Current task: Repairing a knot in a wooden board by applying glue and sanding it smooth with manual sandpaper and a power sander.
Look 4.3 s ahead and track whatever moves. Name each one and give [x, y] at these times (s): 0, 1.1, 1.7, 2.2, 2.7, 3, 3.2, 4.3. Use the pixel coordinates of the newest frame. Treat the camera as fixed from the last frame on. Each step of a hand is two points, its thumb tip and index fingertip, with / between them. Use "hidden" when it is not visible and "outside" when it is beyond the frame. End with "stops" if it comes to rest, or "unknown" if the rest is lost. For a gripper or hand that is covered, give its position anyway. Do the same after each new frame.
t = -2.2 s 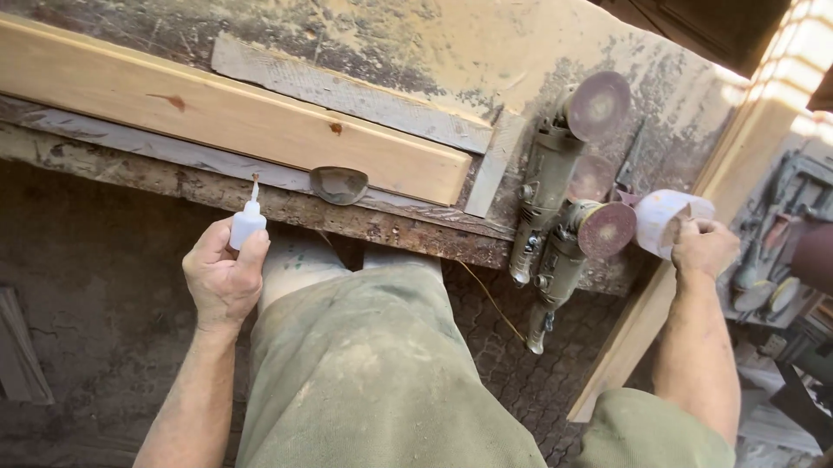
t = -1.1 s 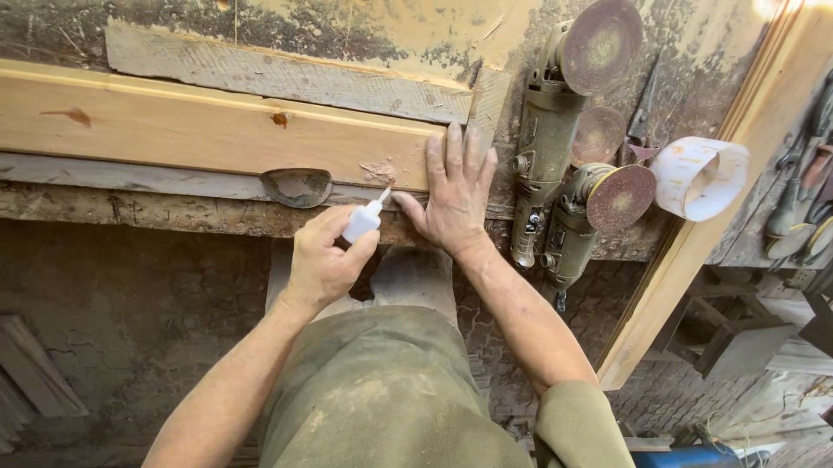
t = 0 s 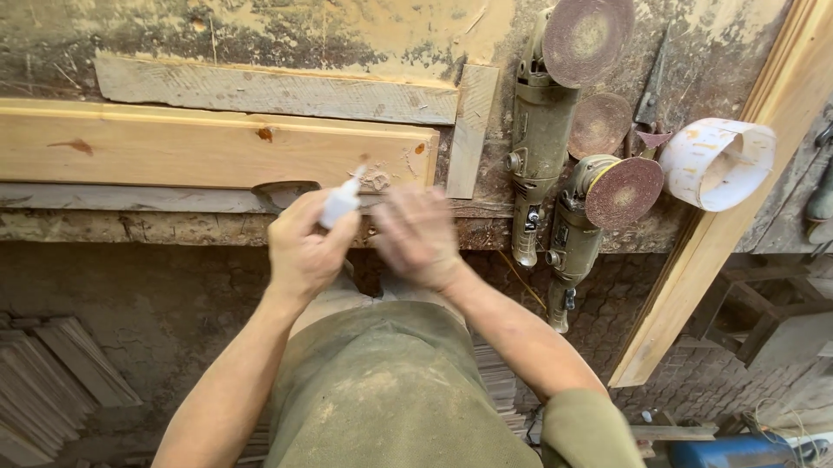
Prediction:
small white glue bottle: [341, 204] [256, 242] [208, 254] [204, 254] [183, 262] [93, 242] [7, 250] outside
round hand sandpaper disc: [282, 194] [402, 186] [380, 196] [362, 176] [354, 183] [226, 175] [29, 175] [37, 143]
left hand: [355, 210]/[349, 204] [272, 247]/[262, 238] [228, 260]/[217, 252] [222, 258]/[212, 251] [204, 263]/[193, 257] [109, 244]/[101, 237] [28, 254]/[22, 250] outside
right hand: [374, 231]/[374, 203] [411, 190]/[391, 165] [390, 208]/[358, 180] [371, 187]/[336, 158] [374, 196]/[341, 167] [262, 202]/[225, 163] [110, 198]/[57, 165] [109, 166]/[68, 124]

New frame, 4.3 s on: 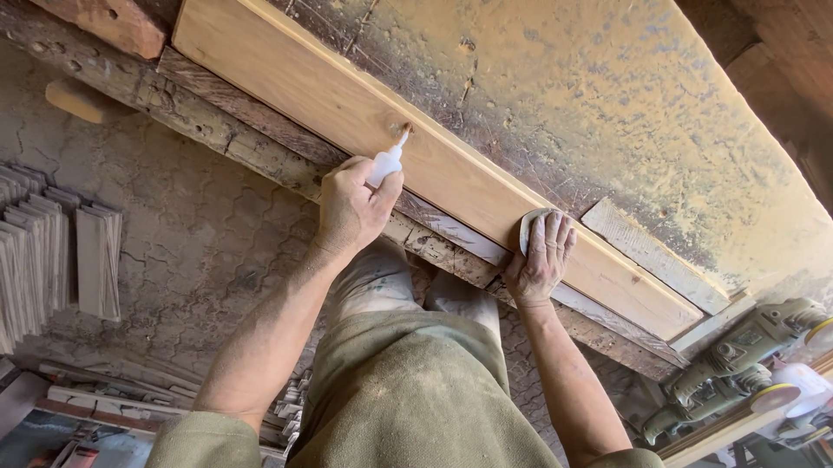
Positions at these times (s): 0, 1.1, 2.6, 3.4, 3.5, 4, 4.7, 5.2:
small white glue bottle: [385, 165] [328, 262] [515, 261] [273, 182] [271, 178] [258, 175] [374, 159] [375, 154]
round hand sandpaper disc: [540, 233] hidden [541, 245] [470, 207] [469, 209] [439, 184] [505, 201] [504, 199]
left hand: [396, 173]/[385, 186] [341, 272]/[337, 278] [524, 273]/[508, 264] [287, 203]/[274, 196] [284, 200]/[270, 193] [281, 193]/[266, 176] [381, 169]/[357, 178] [386, 166]/[361, 177]
right hand: [525, 243]/[538, 215] [424, 208]/[418, 175] [818, 402]/[807, 401] [443, 218]/[462, 189] [449, 222]/[464, 194] [430, 204]/[428, 172] [484, 221]/[503, 189] [480, 222]/[500, 188]

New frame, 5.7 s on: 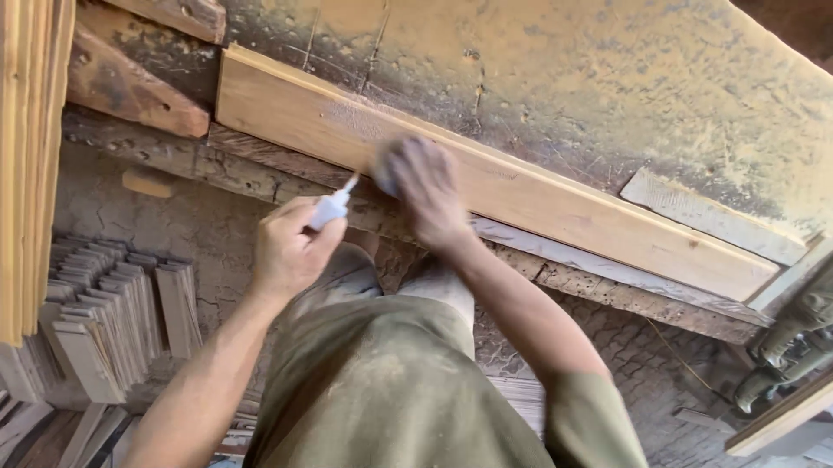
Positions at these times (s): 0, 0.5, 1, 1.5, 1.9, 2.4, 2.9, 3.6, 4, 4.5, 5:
small white glue bottle: [329, 209] [307, 207] [291, 219] [236, 180] [238, 172] [207, 208] [223, 182] [392, 205] [444, 336] [455, 335] [418, 309]
round hand sandpaper disc: [397, 166] [450, 176] [464, 170] [392, 166] [417, 169] [268, 136] [502, 207] [485, 204] stops
left hand: [343, 218]/[329, 224] [326, 213]/[310, 221] [306, 225]/[295, 231] [252, 186]/[245, 209] [248, 177]/[248, 193] [220, 214]/[218, 214] [230, 201]/[231, 202] [402, 227]/[390, 217] [454, 339]/[444, 342] [466, 335]/[451, 340] [423, 316]/[410, 324]
right hand: [411, 178]/[393, 154] [441, 197]/[443, 162] [455, 190]/[444, 156] [392, 186]/[382, 159] [415, 196]/[405, 161] [276, 140]/[246, 113] [499, 229]/[492, 187] outside outside outside outside

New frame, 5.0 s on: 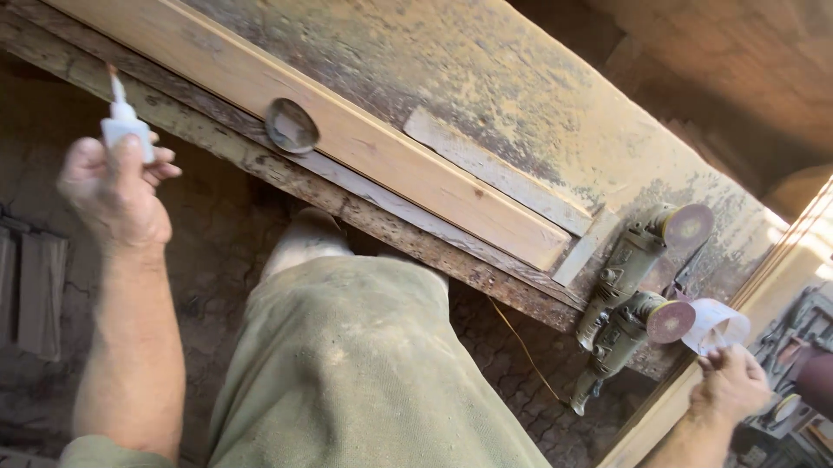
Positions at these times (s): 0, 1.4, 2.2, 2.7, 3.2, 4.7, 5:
small white glue bottle: [126, 134] outside outside outside outside outside outside
round hand sandpaper disc: [292, 126] [302, 140] [45, 15] outside [48, 11] [138, 57] [196, 51]
left hand: [130, 141]/[119, 152] outside outside outside outside [6, 15]/[10, 33] outside
right hand: [729, 344]/[736, 345] [272, 157]/[265, 109] [11, 11]/outside outside [19, 14]/[8, 4] [116, 59]/[93, 41] [162, 53]/[157, 28]

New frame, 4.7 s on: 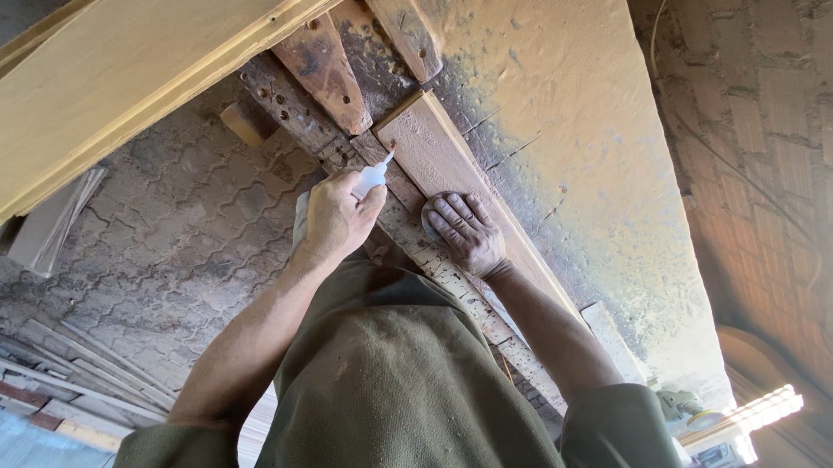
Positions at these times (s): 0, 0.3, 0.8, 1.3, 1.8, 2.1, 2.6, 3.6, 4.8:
small white glue bottle: [370, 179] [329, 187] [304, 192] [311, 195] [359, 182] [367, 177] [366, 179] [317, 182] [333, 187]
round hand sandpaper disc: [440, 218] [483, 226] [429, 196] [416, 189] [442, 211] [452, 216] [452, 216] [408, 179] [405, 183]
left hand: [382, 188]/[368, 193] [344, 197]/[337, 192] [320, 203]/[311, 193] [325, 203]/[317, 194] [369, 187]/[359, 182] [382, 184]/[365, 186] [383, 185]/[364, 190] [331, 192]/[323, 185] [346, 195]/[336, 188]
right hand: [440, 237]/[426, 212] [470, 235]/[475, 213] [424, 213]/[414, 195] [402, 201]/[399, 181] [429, 231]/[428, 205] [444, 240]/[441, 211] [448, 238]/[440, 211] [406, 197]/[399, 177] [406, 200]/[396, 179]

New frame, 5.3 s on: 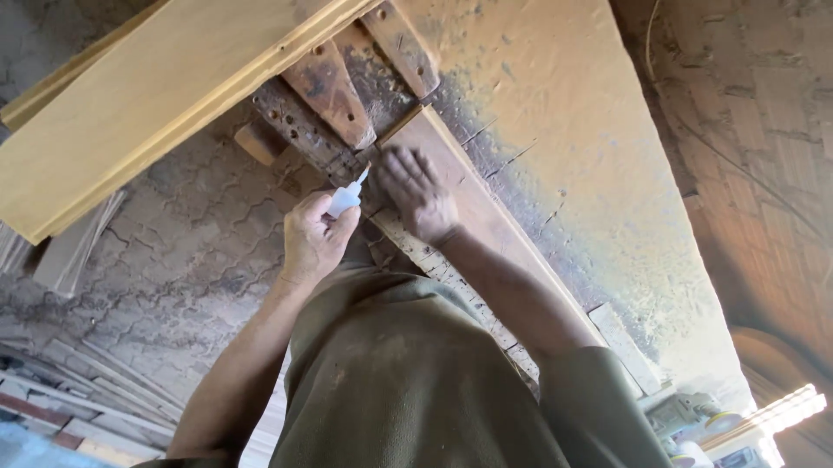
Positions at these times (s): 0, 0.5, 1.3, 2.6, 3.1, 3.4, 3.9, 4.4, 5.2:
small white glue bottle: [344, 200] [372, 192] [414, 197] [520, 329] [519, 322] [516, 308] [517, 304] [511, 306] [474, 275]
round hand sandpaper disc: [393, 174] [469, 227] [541, 317] [580, 359] [582, 359] [499, 299] [509, 306] [504, 298] [558, 337]
left hand: [358, 207]/[346, 203] [386, 200]/[370, 205] [411, 213]/[410, 193] [522, 339]/[514, 331] [520, 332]/[517, 324] [516, 318]/[516, 307] [517, 315]/[518, 302] [515, 314]/[515, 301] [479, 285]/[475, 271]
right hand: [394, 190]/[381, 172] [461, 239]/[460, 218] [521, 306]/[543, 296] [572, 356]/[590, 353] [573, 357]/[589, 349] [496, 310]/[511, 296] [502, 317]/[521, 304] [509, 308]/[523, 292] [548, 324]/[562, 317]

